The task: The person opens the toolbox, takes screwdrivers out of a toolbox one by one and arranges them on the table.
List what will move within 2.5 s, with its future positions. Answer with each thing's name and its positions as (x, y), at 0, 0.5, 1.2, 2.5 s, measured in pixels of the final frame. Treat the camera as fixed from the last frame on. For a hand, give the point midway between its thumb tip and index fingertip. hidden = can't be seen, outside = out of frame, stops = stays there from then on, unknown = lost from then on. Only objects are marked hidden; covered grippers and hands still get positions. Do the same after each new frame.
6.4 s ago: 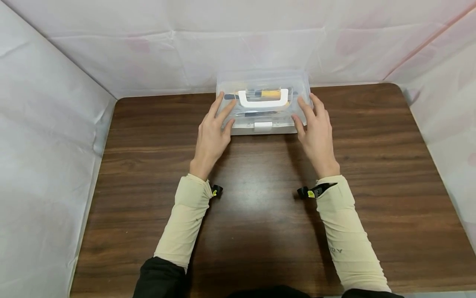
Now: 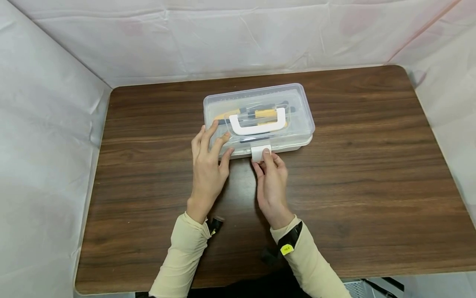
right hand: (265, 150) (265, 149) (264, 160) (303, 155)

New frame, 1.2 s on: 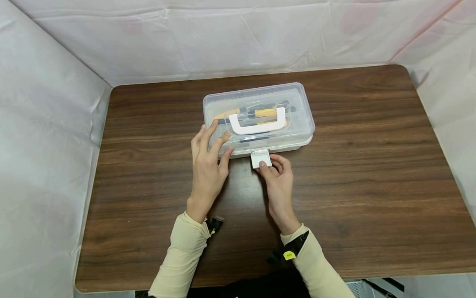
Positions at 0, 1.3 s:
right hand: (264, 159) (303, 155)

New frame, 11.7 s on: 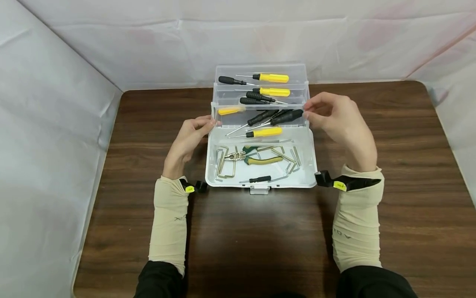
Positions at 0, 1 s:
right hand: (303, 112) (260, 134)

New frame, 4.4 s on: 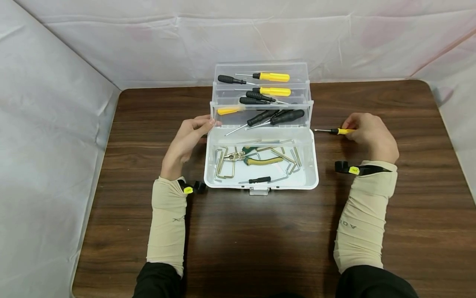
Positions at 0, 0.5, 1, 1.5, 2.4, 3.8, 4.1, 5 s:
large black-handled screwdriver: (279, 119) (279, 119) (279, 119) (279, 119) (279, 119) (278, 131) stops
right hand: (347, 132) (347, 130) (340, 116) (323, 109) (280, 128) (286, 124) stops

